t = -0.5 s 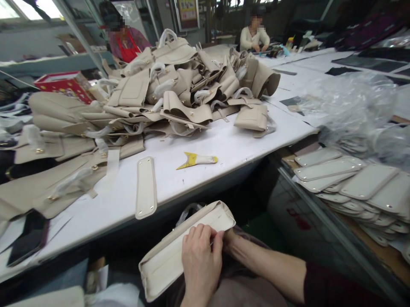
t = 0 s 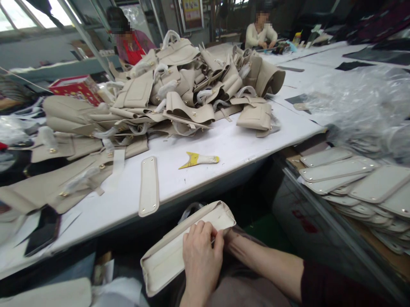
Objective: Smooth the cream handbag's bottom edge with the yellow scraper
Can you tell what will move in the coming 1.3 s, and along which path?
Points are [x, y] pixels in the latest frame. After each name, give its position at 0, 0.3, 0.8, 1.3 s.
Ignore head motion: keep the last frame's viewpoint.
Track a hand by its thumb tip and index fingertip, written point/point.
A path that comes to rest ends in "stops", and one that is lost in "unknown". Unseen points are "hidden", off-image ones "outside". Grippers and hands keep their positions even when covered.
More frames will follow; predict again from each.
left hand: [216, 230]/[216, 240] [217, 231]/[218, 240] [217, 235]/[218, 240] [213, 240]/[215, 245]

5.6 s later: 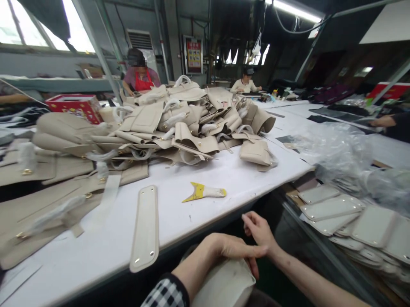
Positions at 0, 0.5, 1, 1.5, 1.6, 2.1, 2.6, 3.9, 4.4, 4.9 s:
cream handbag: [221, 286] outside outside [214, 306] [212, 305] [211, 303] [207, 303] outside [219, 306] outside
yellow scraper: [205, 192] [204, 192] [289, 303] [275, 304] [272, 303] [267, 306] [260, 306] [236, 240] hidden hidden
left hand: [268, 250]/[258, 286] [271, 264]/[256, 272] [256, 298]/[261, 269] [257, 289]/[262, 262] [255, 286]/[261, 260] [256, 286]/[258, 254] [254, 284]/[257, 251] [233, 254]/[235, 256] [231, 253]/[233, 271] [234, 255]/[232, 274]
right hand: [239, 207]/[238, 215] [212, 198]/[207, 195] [285, 291]/[291, 300] [267, 293]/[270, 302] [265, 292]/[268, 301] [255, 288]/[259, 301] [247, 282]/[252, 299] [232, 243]/[224, 262] unknown

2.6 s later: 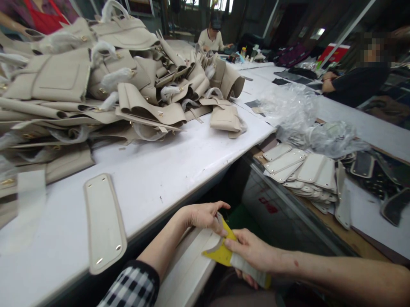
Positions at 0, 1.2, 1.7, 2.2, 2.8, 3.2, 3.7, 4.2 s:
cream handbag: [187, 269] [197, 275] [198, 268] [193, 280] [193, 278] [194, 278] [194, 280] [191, 295]
yellow scraper: [234, 255] [211, 207] hidden hidden [222, 209] [220, 212] [222, 215] [226, 232]
left hand: [228, 240]/[231, 210] [207, 222]/[211, 221] [206, 221]/[210, 233] [209, 222]/[209, 237] [211, 221]/[193, 202] [211, 222]/[206, 207] [208, 220]/[208, 225] [209, 221]/[212, 237]
right hand: [223, 240]/[227, 249] [208, 210]/[201, 227] unknown

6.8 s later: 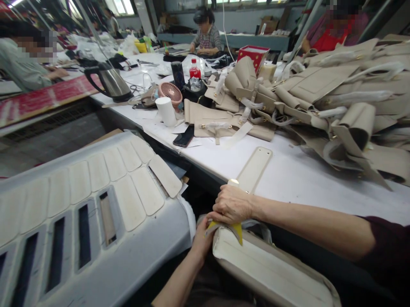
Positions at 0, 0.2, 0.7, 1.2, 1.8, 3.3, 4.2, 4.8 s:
cream handbag: hidden [274, 271] [276, 270] [278, 282] [276, 278] [267, 265] [280, 276] [283, 274]
yellow scraper: [232, 225] [232, 226] [237, 229] [242, 245] [265, 244] hidden [224, 283] [239, 280]
right hand: [208, 217]/[221, 214] [209, 217]/[222, 214] [212, 217]/[227, 217] [222, 222]/[235, 228] [248, 216]/[259, 230] unknown

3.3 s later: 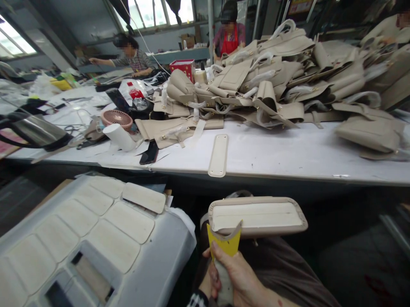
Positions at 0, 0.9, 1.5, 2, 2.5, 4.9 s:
cream handbag: [256, 217] [259, 213] [262, 211] [265, 213] [260, 216] hidden
yellow scraper: hidden [226, 246] [234, 237] [239, 238] hidden [290, 150]
left hand: [213, 258]/[219, 274] [211, 193]/[224, 201] [214, 191]/[223, 201] [216, 188]/[223, 201] [209, 213]/[209, 202] unknown

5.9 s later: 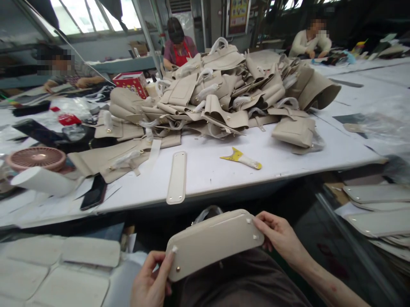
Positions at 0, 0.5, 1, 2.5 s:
cream studded base panel: [216, 245] [215, 237] [215, 236] [211, 241]
left hand: [176, 253]/[171, 262] [170, 244]/[167, 261] [170, 244]/[164, 261] unknown
right hand: [254, 219]/[255, 229] [244, 210]/[251, 223] stops

